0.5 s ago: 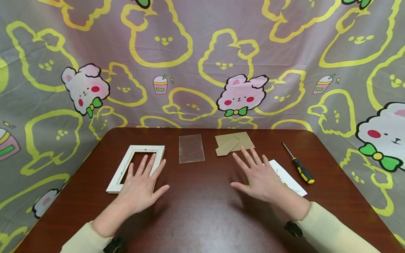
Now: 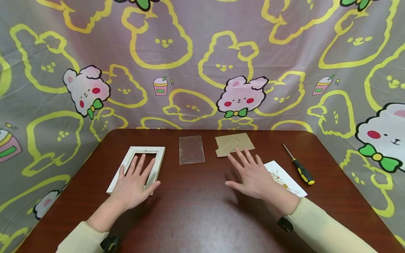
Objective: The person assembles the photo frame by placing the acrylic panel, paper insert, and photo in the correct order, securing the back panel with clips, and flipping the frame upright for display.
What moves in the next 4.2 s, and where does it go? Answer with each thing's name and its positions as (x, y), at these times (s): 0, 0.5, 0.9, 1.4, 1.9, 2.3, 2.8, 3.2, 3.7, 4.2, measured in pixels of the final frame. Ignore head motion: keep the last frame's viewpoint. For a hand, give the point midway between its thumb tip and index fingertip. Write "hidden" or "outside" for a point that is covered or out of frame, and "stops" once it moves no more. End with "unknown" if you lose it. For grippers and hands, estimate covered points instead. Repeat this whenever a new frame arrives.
left hand: (155, 171) (146, 167) (137, 164) (128, 163) (125, 163) (123, 164) (123, 165) (123, 168) stops
right hand: (227, 169) (221, 168) (220, 166) (217, 165) (211, 164) (206, 162) unknown

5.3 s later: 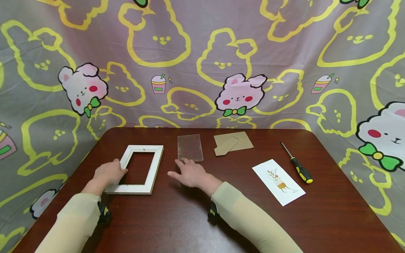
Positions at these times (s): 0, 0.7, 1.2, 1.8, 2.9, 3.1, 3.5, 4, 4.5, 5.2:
white picture frame: (136, 169) (138, 168) (140, 167) (140, 166) (157, 159) (162, 158) (174, 157) (190, 162) (203, 167) (214, 175)
left hand: (120, 171) (123, 172) (125, 171) (124, 171) (139, 162) (144, 161) (154, 161) (169, 165) (183, 169) (193, 171)
right hand: (171, 166) (164, 166) (160, 165) (157, 162) (174, 155) (180, 154) (192, 155) (207, 159) (220, 163) (228, 171)

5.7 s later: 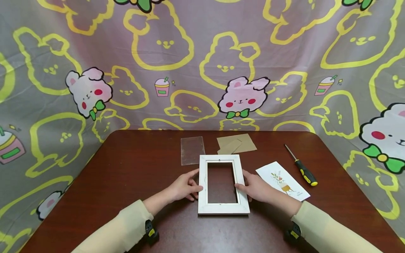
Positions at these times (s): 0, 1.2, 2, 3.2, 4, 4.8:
left hand: (202, 179) (202, 181) (202, 182) (198, 171) (184, 148) (180, 152)

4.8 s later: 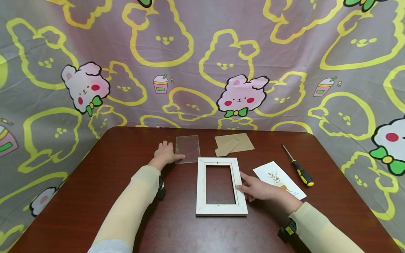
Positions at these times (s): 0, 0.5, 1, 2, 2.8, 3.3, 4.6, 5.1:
clear acrylic panel: (187, 149) (186, 149) (186, 149) (180, 155) stops

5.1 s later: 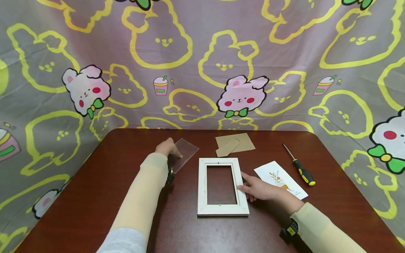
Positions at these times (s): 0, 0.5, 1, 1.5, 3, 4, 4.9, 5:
clear acrylic panel: (180, 155) (180, 156) (176, 149) (175, 150) (209, 149) (216, 160) (218, 163) (218, 164)
left hand: (176, 149) (173, 151) (165, 143) (162, 143) (195, 139) (204, 147) (207, 149) (207, 150)

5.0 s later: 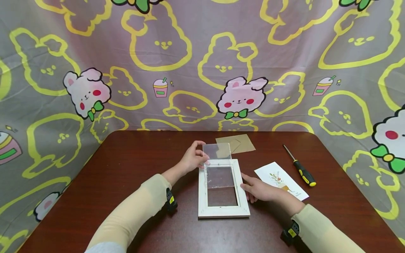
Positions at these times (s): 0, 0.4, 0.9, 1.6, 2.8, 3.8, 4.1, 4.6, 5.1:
clear acrylic panel: (218, 165) (220, 167) (221, 171) (222, 176) (219, 176) (221, 182) (221, 184) stops
left hand: (207, 151) (208, 152) (210, 155) (212, 161) (208, 161) (210, 167) stops

